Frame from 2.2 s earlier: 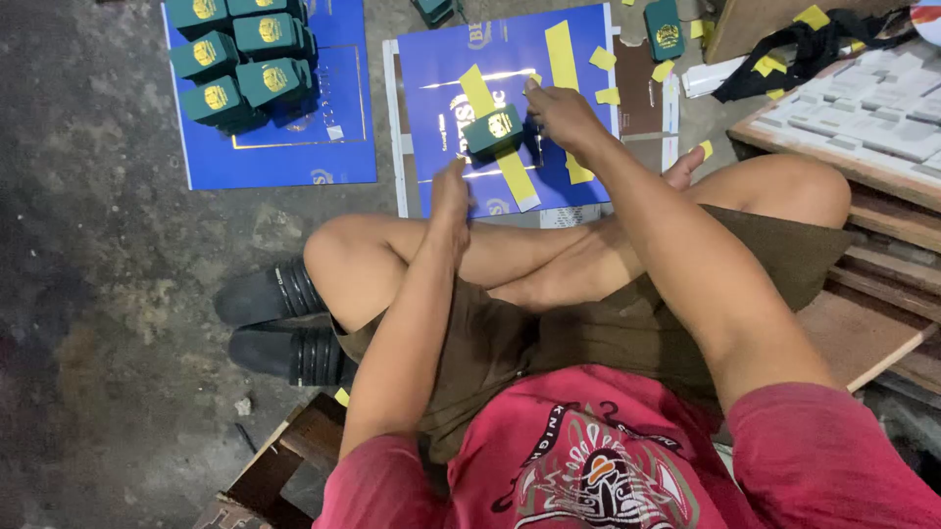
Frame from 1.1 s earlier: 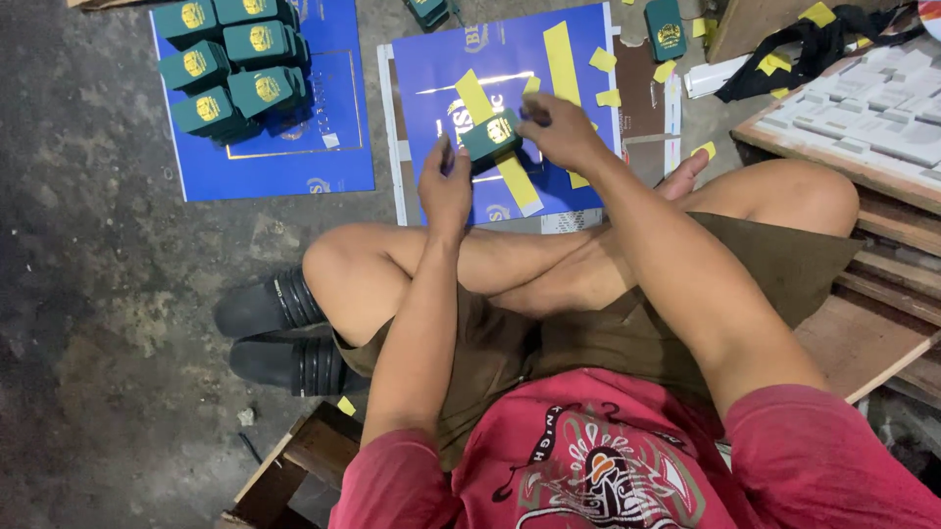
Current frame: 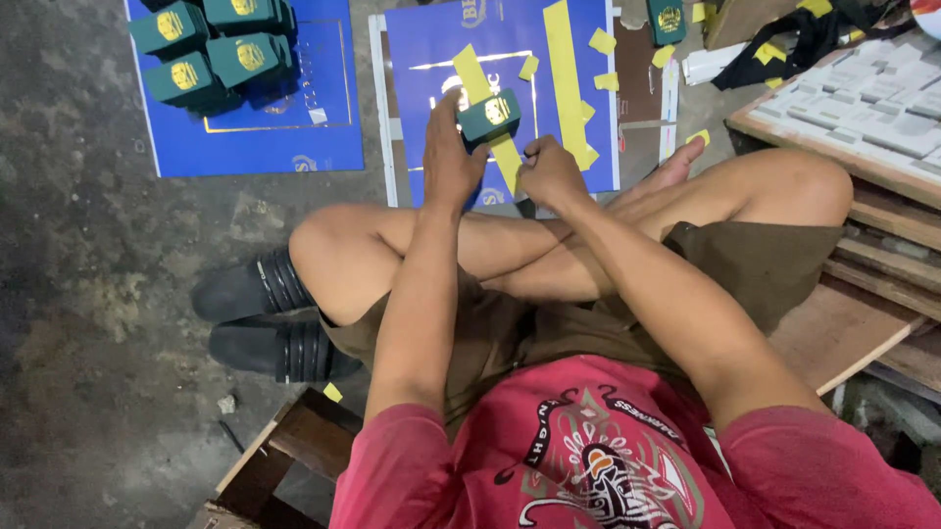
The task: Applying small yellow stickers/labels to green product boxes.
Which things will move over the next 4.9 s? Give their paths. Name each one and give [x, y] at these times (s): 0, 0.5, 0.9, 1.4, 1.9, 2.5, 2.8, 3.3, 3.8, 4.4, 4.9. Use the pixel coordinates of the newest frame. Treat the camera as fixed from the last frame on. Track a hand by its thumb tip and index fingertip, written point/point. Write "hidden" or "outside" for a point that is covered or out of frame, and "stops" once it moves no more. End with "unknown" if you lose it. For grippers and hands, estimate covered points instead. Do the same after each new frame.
left hand: [481, 145]/[456, 90] [482, 147]/[453, 92] [456, 155]/[433, 90] [465, 112]/[447, 108] [475, 116]/[455, 102] [482, 120]/[462, 99] [481, 123]/[478, 109] [483, 123]/[463, 102] [476, 124]/[471, 102] [488, 129]/[481, 113] [491, 129]/[485, 123]
right hand: [530, 164]/[534, 152] [518, 175]/[528, 160] [533, 152]/[529, 145] [509, 100]/[515, 86] [510, 90]/[514, 68] [479, 83]/[478, 67] [478, 73]/[477, 69] [471, 73]/[477, 62] [497, 112]/[489, 102] [502, 109]/[491, 100] [542, 125]/[506, 122]

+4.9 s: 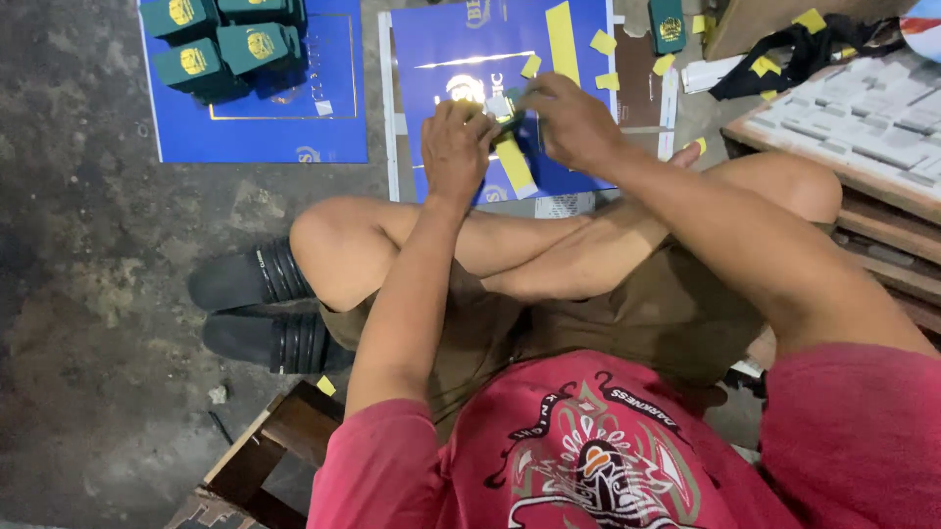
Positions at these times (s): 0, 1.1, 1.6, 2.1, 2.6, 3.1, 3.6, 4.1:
stack of green tags with gold logo: [507, 121] [494, 121] [495, 120] [492, 119] [490, 115] [491, 114] [486, 115] [488, 124]
yellow paper strip: [510, 156] [489, 113] [489, 112] [488, 110] [488, 106] [490, 109] [488, 107] [490, 118]
left hand: [496, 128]/[490, 122] [490, 136]/[489, 127] [486, 138]/[487, 124] [487, 133]/[485, 126] [486, 121]/[481, 121] [488, 110]/[462, 101] [486, 101]/[466, 103] [440, 110]/[436, 102]
right hand: [545, 127]/[511, 122] [525, 130]/[509, 122] [522, 127]/[509, 117] [508, 123]/[507, 115] [499, 116]/[505, 108] [498, 112]/[513, 101] [493, 100]/[513, 95] [510, 83]/[522, 76]

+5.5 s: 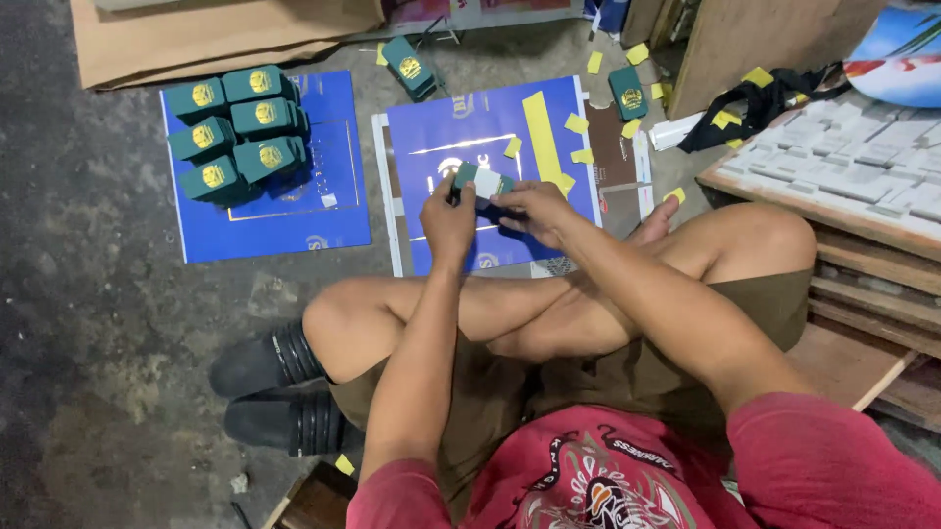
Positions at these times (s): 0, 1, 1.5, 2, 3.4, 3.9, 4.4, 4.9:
yellow paper strip: [544, 143] [544, 143] [544, 143] [544, 143] [544, 143] [544, 143] [538, 151] [495, 181]
left hand: [468, 182]/[453, 169] [449, 152]/[436, 129] [448, 161]/[437, 136] [438, 154]/[429, 134] [452, 179]/[442, 160] [441, 179]/[437, 169] [429, 176]/[425, 165] [407, 173]/[403, 160]

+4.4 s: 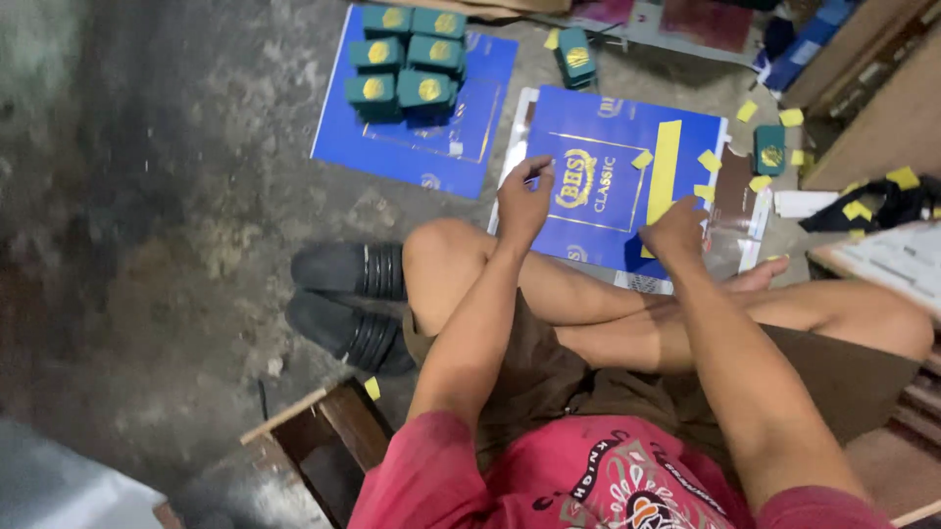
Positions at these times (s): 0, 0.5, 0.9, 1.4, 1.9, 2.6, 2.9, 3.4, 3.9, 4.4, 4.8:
stack of green tags with gold logo: [426, 94] [426, 94] [426, 94] [426, 94] [426, 94] [422, 98] [420, 99] [421, 113] [426, 140] [430, 146] [504, 133]
yellow paper strip: [663, 179] [610, 193] [603, 170] stops
left hand: [548, 166]/[548, 155] [530, 156]/[529, 143] [430, 151]/[433, 144] [422, 152]/[429, 149] [414, 152]/[426, 152] [411, 147]/[421, 147] [415, 154]/[430, 153] [422, 155]/[442, 144] [436, 159]/[458, 151] [441, 158]/[459, 146] [475, 137]/[506, 145]
right hand: [641, 229]/[691, 202] [615, 223]/[631, 216] [554, 173]/[544, 136] [483, 139]/[467, 111] [481, 131]/[468, 116] [475, 135]/[460, 114] [439, 118]/[456, 111] [436, 142]/[460, 143] [447, 150]/[469, 148] [460, 147]/[475, 144] [510, 135]/[524, 123]

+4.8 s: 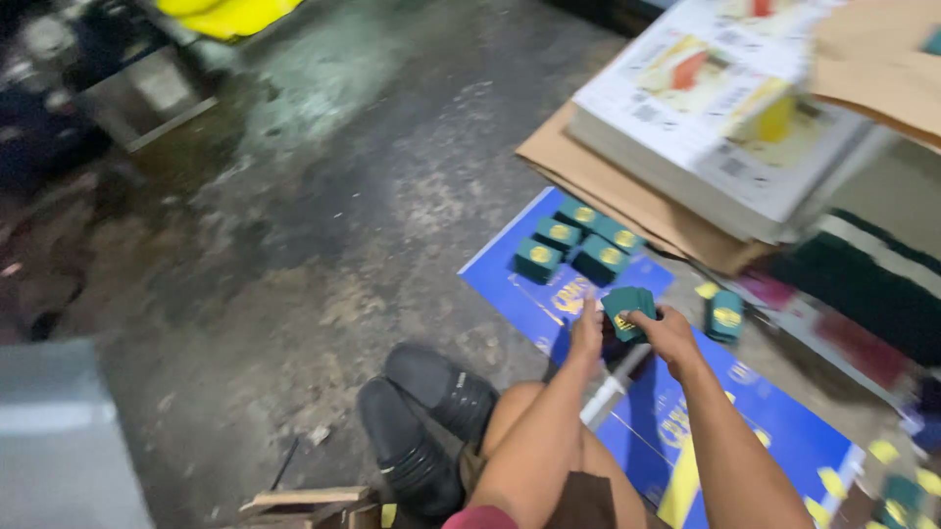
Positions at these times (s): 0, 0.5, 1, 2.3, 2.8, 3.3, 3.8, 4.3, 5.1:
stack of green tags with gold logo: [629, 313] [785, 433] [771, 435] [762, 430] [756, 430] [735, 435] [754, 428] [745, 429] [785, 426]
yellow paper strip: [682, 482] [682, 482] [682, 482] [682, 482] [682, 482] [682, 482] [682, 482] [682, 482] [711, 412]
left hand: [587, 297]/[609, 317] [662, 344]/[661, 330] [715, 445]/[739, 387] [698, 427]/[733, 387] [713, 434]/[723, 392] [703, 430]/[715, 389] [707, 436]/[725, 391] [700, 439]/[712, 392] [687, 443]/[691, 380]
right hand: [625, 315]/[639, 310] [750, 438]/[778, 406] [716, 435]/[747, 390] [728, 442]/[757, 385] [724, 445]/[741, 385] [724, 450]/[732, 386] [725, 449]/[751, 392] [714, 444]/[731, 387] [734, 438]/[764, 392]

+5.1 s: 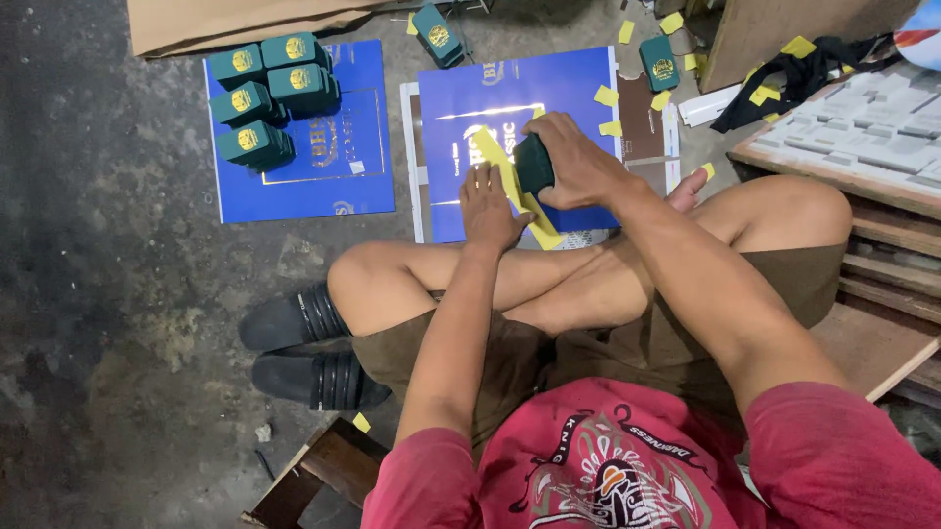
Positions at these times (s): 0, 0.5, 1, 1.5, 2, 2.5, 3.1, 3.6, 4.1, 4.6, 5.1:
stack of green tags with gold logo: [534, 165] [536, 178] [519, 180] [519, 181] [523, 182] [522, 180] [523, 178] [523, 181] [515, 179] stops
yellow paper strip: [510, 187] [512, 177] [538, 218] stops
left hand: [533, 216]/[494, 165] [537, 216]/[502, 145] [524, 208]/[506, 158] [530, 227]/[497, 165] [520, 203]/[508, 145] [532, 200]/[507, 155] [535, 202]/[514, 158] [536, 204]/[513, 153] [519, 203]/[487, 164] [504, 183]/[478, 172] [503, 185]/[481, 174]
right hand: [543, 189]/[528, 131] [543, 205]/[527, 144] [532, 204]/[513, 150] [535, 201]/[512, 148] [536, 202]/[517, 147] [534, 202]/[504, 143] [540, 205]/[532, 124] [542, 204]/[523, 144] [536, 183]/[525, 152] [527, 168]/[523, 172] [525, 173]/[527, 176]

